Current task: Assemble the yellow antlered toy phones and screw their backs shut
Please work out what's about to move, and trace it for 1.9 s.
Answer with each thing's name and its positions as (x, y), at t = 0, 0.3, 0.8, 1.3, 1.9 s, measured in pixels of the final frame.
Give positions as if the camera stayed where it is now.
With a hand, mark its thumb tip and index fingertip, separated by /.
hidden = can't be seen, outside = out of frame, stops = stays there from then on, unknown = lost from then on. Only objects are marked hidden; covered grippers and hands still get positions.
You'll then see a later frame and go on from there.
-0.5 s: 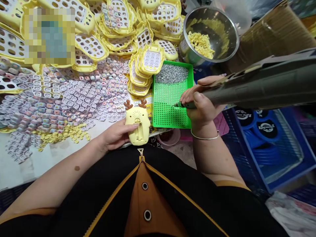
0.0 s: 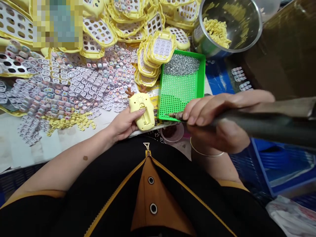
black electric screwdriver: (244, 119) (236, 143) (225, 150) (249, 87) (245, 76)
right hand: (219, 122)/(230, 107) (183, 144)/(193, 130) (168, 147)/(173, 143) (215, 93)/(229, 75) (199, 79)/(203, 70)

